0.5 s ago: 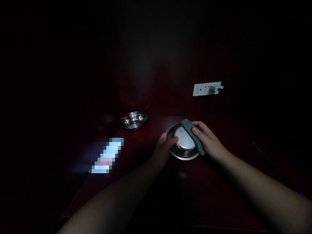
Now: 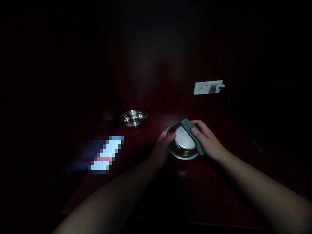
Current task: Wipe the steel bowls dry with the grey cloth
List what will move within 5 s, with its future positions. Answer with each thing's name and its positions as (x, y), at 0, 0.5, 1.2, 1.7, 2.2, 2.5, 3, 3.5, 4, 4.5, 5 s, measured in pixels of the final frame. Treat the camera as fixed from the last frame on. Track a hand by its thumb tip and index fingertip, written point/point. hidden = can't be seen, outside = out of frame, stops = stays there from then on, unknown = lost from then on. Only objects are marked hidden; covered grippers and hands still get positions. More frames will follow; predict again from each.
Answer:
grey cloth: (193, 135) (190, 136) (189, 136) (191, 137) (191, 137) (191, 138) (196, 130) (195, 132) (194, 134) (194, 139) (193, 138)
left hand: (176, 133)/(178, 130) (171, 129)/(175, 132) (165, 126)/(175, 131) (169, 128)/(176, 132) (174, 131)/(175, 135) (175, 131)/(176, 136) (174, 131)/(181, 129) (185, 141)/(179, 127) (181, 140)/(177, 129) (179, 140)/(178, 133) (179, 137)/(177, 131)
right hand: (190, 128)/(188, 126) (188, 129)/(184, 128) (186, 131)/(183, 128) (185, 134)/(184, 127) (184, 135)/(184, 128) (184, 136)/(184, 128) (190, 126)/(192, 122) (200, 122)/(189, 122) (195, 122)/(185, 122) (187, 130)/(181, 126) (186, 130)/(182, 125)

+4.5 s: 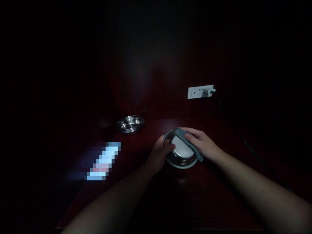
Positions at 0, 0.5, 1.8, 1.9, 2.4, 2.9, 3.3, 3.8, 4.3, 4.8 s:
small steel bowl: (181, 148) (181, 148) (181, 146) (181, 147) (184, 157) (183, 142) (182, 143) (184, 150) (183, 151) (183, 142)
grey cloth: (189, 143) (189, 142) (190, 141) (190, 142) (190, 149) (192, 138) (192, 137) (192, 142) (190, 144) (193, 136)
left hand: (175, 145)/(174, 137) (175, 141)/(173, 136) (180, 147)/(176, 135) (180, 148)/(177, 135) (183, 152)/(181, 143) (178, 144)/(177, 137) (183, 149)/(181, 134) (183, 150)/(183, 139) (178, 146)/(177, 137) (182, 152)/(177, 135)
right hand: (182, 134)/(176, 130) (181, 135)/(177, 130) (184, 131)/(179, 130) (184, 132)/(178, 131) (181, 142)/(175, 139) (186, 130)/(184, 125) (187, 128)/(183, 128) (184, 133)/(179, 133) (183, 136)/(180, 132) (189, 127)/(186, 125)

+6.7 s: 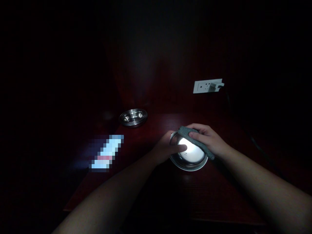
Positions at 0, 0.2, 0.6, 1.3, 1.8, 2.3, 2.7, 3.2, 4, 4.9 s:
small steel bowl: (189, 150) (187, 146) (184, 134) (184, 139) (187, 149) (187, 151) (186, 134) (184, 137) (186, 147) (182, 137)
grey cloth: (196, 141) (197, 138) (197, 130) (195, 134) (194, 141) (194, 141) (199, 129) (195, 133) (195, 139) (193, 133)
left hand: (187, 148)/(185, 138) (179, 138)/(179, 131) (184, 143)/(179, 131) (185, 145)/(181, 130) (188, 152)/(185, 138) (179, 137)/(185, 135) (185, 142)/(181, 132) (182, 138)/(180, 130) (181, 138)/(183, 133) (184, 143)/(181, 128)
right hand: (187, 134)/(184, 134) (189, 130)/(185, 128) (195, 121)/(192, 121) (189, 126)/(185, 123) (185, 134)/(181, 134) (186, 134)/(182, 132) (196, 120)/(193, 120) (190, 124)/(187, 123) (187, 129)/(183, 130) (185, 130)/(185, 124)

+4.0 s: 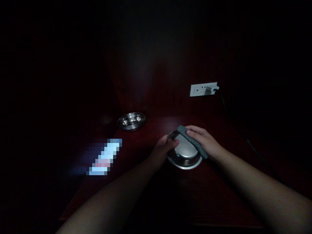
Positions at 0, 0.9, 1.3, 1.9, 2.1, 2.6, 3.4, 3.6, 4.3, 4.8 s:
small steel bowl: (184, 150) (181, 139) (180, 139) (180, 140) (180, 140) (180, 139) (181, 140) (181, 142) (183, 148) (182, 138)
grey cloth: (193, 141) (191, 135) (191, 136) (191, 137) (191, 137) (191, 137) (191, 137) (191, 139) (191, 142) (193, 134)
left hand: (179, 141)/(181, 136) (182, 145)/(179, 130) (182, 144)/(178, 130) (182, 143)/(177, 131) (182, 144)/(176, 131) (183, 144)/(175, 132) (183, 146)/(175, 132) (183, 146)/(176, 132) (183, 147)/(178, 135) (178, 143)/(177, 134)
right hand: (185, 131)/(181, 132) (183, 133)/(183, 126) (183, 134)/(183, 126) (189, 125)/(182, 125) (188, 126)/(182, 124) (187, 128)/(183, 125) (184, 130)/(182, 125) (184, 131)/(181, 126) (182, 136)/(178, 130) (185, 127)/(184, 123)

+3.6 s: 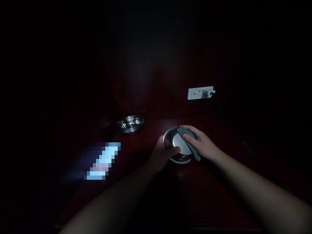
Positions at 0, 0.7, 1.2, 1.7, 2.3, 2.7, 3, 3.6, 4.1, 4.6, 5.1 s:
grey cloth: (189, 142) (189, 145) (191, 137) (189, 140) (189, 142) (190, 145) (191, 144) (194, 137) (193, 138) stops
right hand: (182, 134)/(179, 129) (180, 139)/(176, 133) (184, 130)/(182, 126) (183, 132)/(181, 126) (182, 135)/(179, 128) (181, 139)/(177, 134) (181, 138)/(179, 133) (187, 129)/(186, 128) (186, 131)/(185, 128) (186, 131)/(184, 130) (186, 132)/(184, 131)

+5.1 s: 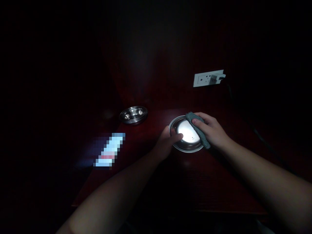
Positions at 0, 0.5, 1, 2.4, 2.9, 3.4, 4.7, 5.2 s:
small steel bowl: (187, 134) (188, 139) (188, 143) (189, 147) (188, 145) (190, 126) (183, 129) (183, 130)
grey cloth: (198, 129) (197, 133) (197, 136) (196, 138) (196, 136) (202, 121) (194, 125) (194, 126)
left hand: (184, 135)/(180, 126) (183, 135)/(182, 128) (184, 136)/(184, 131) (187, 139)/(185, 134) (187, 136)/(182, 134) (184, 132)/(183, 128) (185, 135)/(179, 122) (185, 136)/(179, 123)
right hand: (191, 120)/(189, 120) (187, 126)/(184, 124) (186, 129)/(183, 128) (185, 132)/(182, 132) (186, 131)/(182, 122) (192, 117)/(201, 111) (191, 120)/(190, 114) (190, 120)/(190, 116)

